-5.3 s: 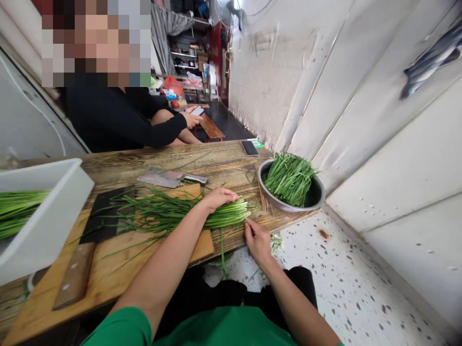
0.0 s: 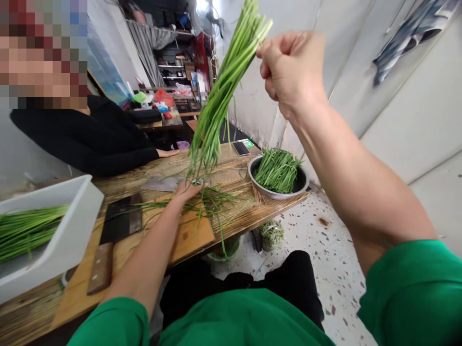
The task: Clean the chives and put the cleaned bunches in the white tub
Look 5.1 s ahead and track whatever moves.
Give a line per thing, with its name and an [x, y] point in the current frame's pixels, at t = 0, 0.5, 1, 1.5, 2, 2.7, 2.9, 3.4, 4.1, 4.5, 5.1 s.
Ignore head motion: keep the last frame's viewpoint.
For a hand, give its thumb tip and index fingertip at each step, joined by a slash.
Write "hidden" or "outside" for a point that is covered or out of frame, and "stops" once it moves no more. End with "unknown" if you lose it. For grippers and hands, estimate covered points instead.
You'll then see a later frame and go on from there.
bunch of long green chives: [226, 86] [233, 97] [225, 103] [220, 92] [98, 119] [196, 211] [189, 214] stops
thin bamboo skewer: hidden [283, 149] [281, 151] [278, 150] [220, 174] hidden hidden hidden hidden [255, 247] [255, 247]
right hand: [260, 49]/[261, 61] [253, 72]/[257, 84] [253, 80]/[255, 90] [247, 58]/[253, 75] [176, 89]/[178, 116] [240, 213]/[237, 215] [242, 215]/[239, 219] [242, 214]/[239, 215] [244, 212]/[241, 211] stops

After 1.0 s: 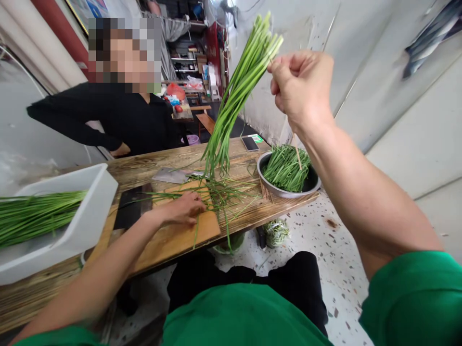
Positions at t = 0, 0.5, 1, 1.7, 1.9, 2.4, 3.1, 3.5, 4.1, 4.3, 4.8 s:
bunch of long green chives: [238, 91] [235, 77] [106, 102] [203, 204] [197, 206] stops
thin bamboo skewer: [296, 146] [294, 145] [230, 167] hidden hidden hidden hidden [261, 244] stops
loose chive strands: [211, 194] [217, 189] [219, 186] [219, 186] [219, 186] hidden hidden hidden hidden hidden hidden
left hand: [196, 219]/[205, 212] [222, 189]/[218, 187] [185, 189]/[180, 167] [187, 207]/[186, 208] [223, 189]/[222, 188] [228, 185]/[228, 185] [238, 187]/[239, 188] [236, 188]/[239, 188] [240, 188]/[243, 187] stops
right hand: [271, 65]/[273, 75] [267, 37]/[273, 57] [188, 71]/[189, 102] [247, 209]/[244, 210] [248, 211]/[245, 214] [249, 209]/[245, 211] [251, 208]/[248, 207] stops

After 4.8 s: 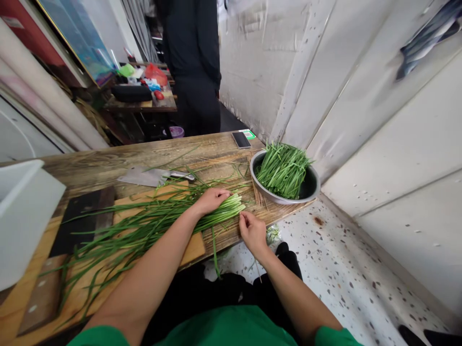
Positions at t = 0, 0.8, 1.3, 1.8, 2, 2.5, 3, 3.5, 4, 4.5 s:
bunch of long green chives: [177, 217] [176, 217] [180, 212] [187, 211] [193, 210] [189, 212] [185, 217] [183, 220] [181, 215] [182, 214]
left hand: [231, 194]/[234, 196] [229, 196]/[234, 194] [230, 190]/[232, 189] [231, 183]/[230, 184] [235, 182]/[236, 183] [224, 167]/[220, 166] [174, 187]/[168, 195] [191, 193]/[193, 192] [201, 186]/[201, 188] [230, 188]/[232, 188]

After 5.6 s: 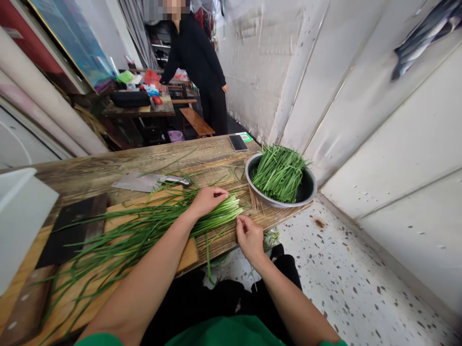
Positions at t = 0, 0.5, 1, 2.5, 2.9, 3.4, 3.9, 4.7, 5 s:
left hand: [228, 196]/[230, 196] [228, 196]/[230, 196] [228, 196]/[230, 196] [227, 196]/[229, 197] [227, 196]/[229, 196] [226, 197]/[229, 197] [226, 198]/[231, 198] [224, 199]/[221, 200] [220, 196]/[221, 198]

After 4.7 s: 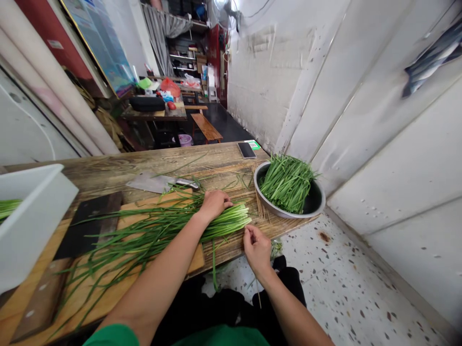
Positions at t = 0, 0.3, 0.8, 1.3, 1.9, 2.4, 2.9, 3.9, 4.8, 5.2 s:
left hand: [232, 204]/[229, 205] [229, 201]/[229, 203] [234, 199]/[236, 199] [236, 201]/[238, 199] [238, 202]/[241, 201] [237, 201]/[240, 201] [237, 202]/[240, 201] [237, 202]/[240, 201] [236, 199]/[238, 198] [242, 203]/[243, 206]

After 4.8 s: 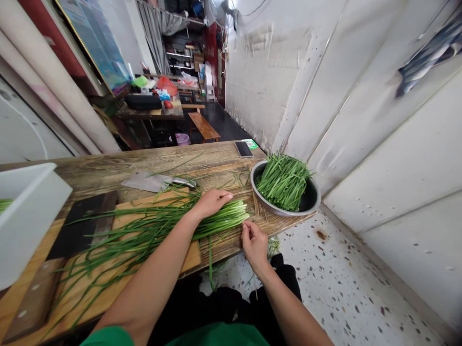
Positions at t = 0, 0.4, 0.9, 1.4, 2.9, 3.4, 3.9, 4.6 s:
bunch of long green chives: [180, 222] [180, 223] [180, 226] [173, 221] [260, 73] [116, 19] [190, 217] [191, 220]
thin bamboo skewer: [255, 281] hidden hidden hidden [306, 198] [223, 207] [248, 284] [259, 289]
left hand: [233, 197]/[235, 196] [238, 202]/[239, 205] [239, 205]/[239, 207] [230, 223]/[220, 184] [150, 211]/[145, 193] [152, 214]/[53, 185] unknown
right hand: [246, 227]/[241, 224] [246, 227]/[241, 226] [245, 226]/[241, 228] [243, 213]/[239, 212] [336, 78]/[320, 89] [225, 62]/[202, 63] [243, 230]/[240, 230] [251, 238]/[246, 236]

